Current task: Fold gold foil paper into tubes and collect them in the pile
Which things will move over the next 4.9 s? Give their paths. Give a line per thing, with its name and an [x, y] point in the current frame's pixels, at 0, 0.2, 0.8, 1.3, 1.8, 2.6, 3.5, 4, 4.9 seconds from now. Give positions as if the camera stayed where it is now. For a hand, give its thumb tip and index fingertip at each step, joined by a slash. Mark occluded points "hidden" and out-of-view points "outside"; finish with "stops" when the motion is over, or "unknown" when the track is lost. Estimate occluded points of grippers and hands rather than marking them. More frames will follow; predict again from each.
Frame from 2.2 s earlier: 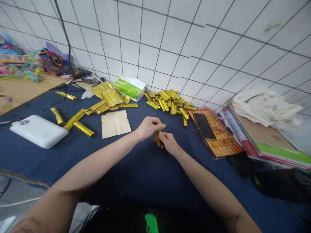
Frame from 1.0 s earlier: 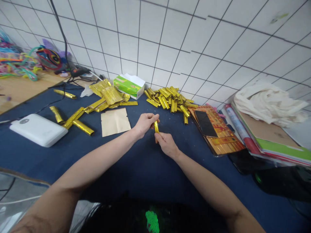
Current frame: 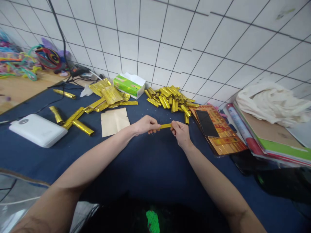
folded gold foil paper: [165, 126] [166, 130] [170, 130] [165, 126] [163, 133] [163, 131] [162, 128] [160, 124] [164, 128]
left hand: [162, 127]/[157, 131] [165, 137]/[160, 141] [165, 134]/[166, 138] [164, 130]/[160, 135] [166, 135]/[162, 139] [162, 130]/[159, 136] [160, 123]/[153, 129] [159, 124]/[160, 120] [161, 129]/[158, 133]
right hand: [172, 121]/[172, 131] [172, 121]/[173, 130] [162, 129]/[169, 138] [182, 116]/[182, 130] [165, 127]/[166, 139] [167, 126]/[172, 137] [169, 126]/[170, 136] [163, 128]/[164, 137] [170, 124]/[173, 134]

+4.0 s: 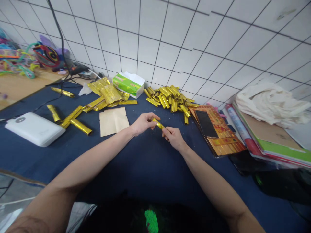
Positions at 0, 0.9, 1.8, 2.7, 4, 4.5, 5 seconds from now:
folded gold foil paper: [159, 124] [164, 128] [169, 130] [161, 133] [166, 143] [156, 129] [155, 128]
left hand: [158, 124]/[159, 120] [160, 129]/[157, 133] [165, 134]/[162, 138] [163, 133]/[161, 138] [162, 133]/[163, 134] [154, 120]/[152, 121] [150, 121]/[152, 120]
right hand: [162, 129]/[163, 137] [169, 124]/[172, 134] [164, 127]/[171, 139] [162, 129]/[166, 141] [159, 134]/[162, 144] [161, 132]/[164, 141] [159, 132]/[161, 136]

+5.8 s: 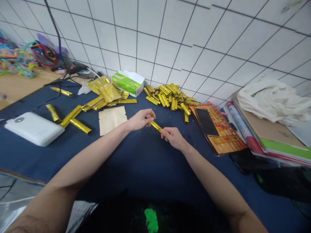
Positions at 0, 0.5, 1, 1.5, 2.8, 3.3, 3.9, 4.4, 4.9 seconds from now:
folded gold foil paper: [156, 126] [156, 128] [159, 128] [156, 127] [157, 126] [162, 132] [157, 127] stops
left hand: [154, 119]/[154, 119] [153, 123]/[156, 122] [157, 123]/[158, 122] [156, 119]/[155, 123] [154, 118]/[150, 124] [161, 128]/[163, 129] [160, 125]/[154, 128] [158, 133]/[153, 138] [157, 123]/[150, 128]
right hand: [161, 131]/[163, 139] [158, 131]/[161, 136] [160, 130]/[162, 139] [160, 132]/[162, 138] [160, 131]/[163, 136] [159, 130]/[162, 140] [159, 132]/[165, 140] [156, 136]/[162, 142] [160, 130]/[166, 140]

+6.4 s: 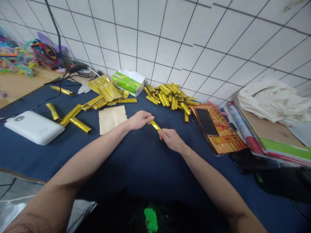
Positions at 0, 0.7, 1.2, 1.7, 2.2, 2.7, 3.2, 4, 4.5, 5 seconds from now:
folded gold foil paper: [155, 126] [156, 125] [156, 125] [156, 125] [159, 127] [158, 123] [157, 129] [159, 124] [162, 123] [159, 126]
left hand: [156, 118]/[148, 124] [161, 130]/[157, 134] [154, 118]/[148, 123] [154, 119]/[147, 126] [159, 122]/[153, 127] [154, 116]/[149, 122] [160, 125]/[155, 128] [157, 117]/[148, 125] [159, 118]/[157, 118] [158, 120]/[155, 121]
right hand: [158, 131]/[162, 140] [158, 133]/[159, 140] [161, 129]/[164, 138] [160, 129]/[162, 131] [160, 130]/[163, 139] [165, 124]/[163, 134] [161, 130]/[163, 139] [165, 125]/[170, 136] [168, 121]/[167, 135] [163, 125]/[163, 131]

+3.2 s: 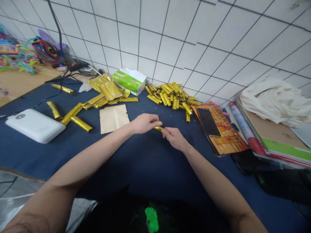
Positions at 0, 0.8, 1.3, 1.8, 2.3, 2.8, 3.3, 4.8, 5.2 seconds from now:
folded gold foil paper: [158, 128] [160, 123] [163, 123] [160, 126] [161, 126] [159, 126] [163, 137] [166, 127] [162, 123]
left hand: [162, 124]/[156, 127] [159, 117]/[149, 124] [160, 117]/[159, 118] [159, 119]/[156, 120] [159, 121]/[156, 124] [159, 120]/[153, 125] [164, 125]/[156, 131] [165, 132]/[158, 136] [159, 118]/[156, 121]
right hand: [162, 130]/[165, 138] [167, 124]/[171, 136] [169, 121]/[168, 134] [165, 125]/[164, 130] [163, 125]/[165, 134] [165, 125]/[165, 135] [161, 129]/[163, 138] [171, 119]/[172, 130] [166, 124]/[165, 134]

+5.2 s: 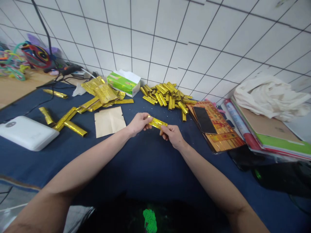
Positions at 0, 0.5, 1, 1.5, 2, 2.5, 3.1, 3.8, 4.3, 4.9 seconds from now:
folded gold foil paper: [158, 124] [158, 129] [160, 127] [157, 125] [157, 124] [158, 122] [163, 126] [163, 137] [160, 119] [161, 119]
left hand: [154, 118]/[152, 122] [155, 122]/[152, 127] [155, 127]/[157, 122] [155, 119]/[153, 123] [155, 121]/[156, 121] [154, 121]/[157, 119] [158, 128]/[164, 124] [165, 128]/[162, 126] [155, 117]/[150, 117] [155, 119]/[151, 121]
right hand: [162, 125]/[161, 134] [159, 126]/[164, 136] [165, 121]/[165, 131] [162, 125]/[163, 127] [166, 122]/[166, 124] [165, 124]/[166, 125] [170, 120]/[172, 122] [165, 125]/[168, 128] [171, 119]/[171, 122] [166, 124]/[168, 123]

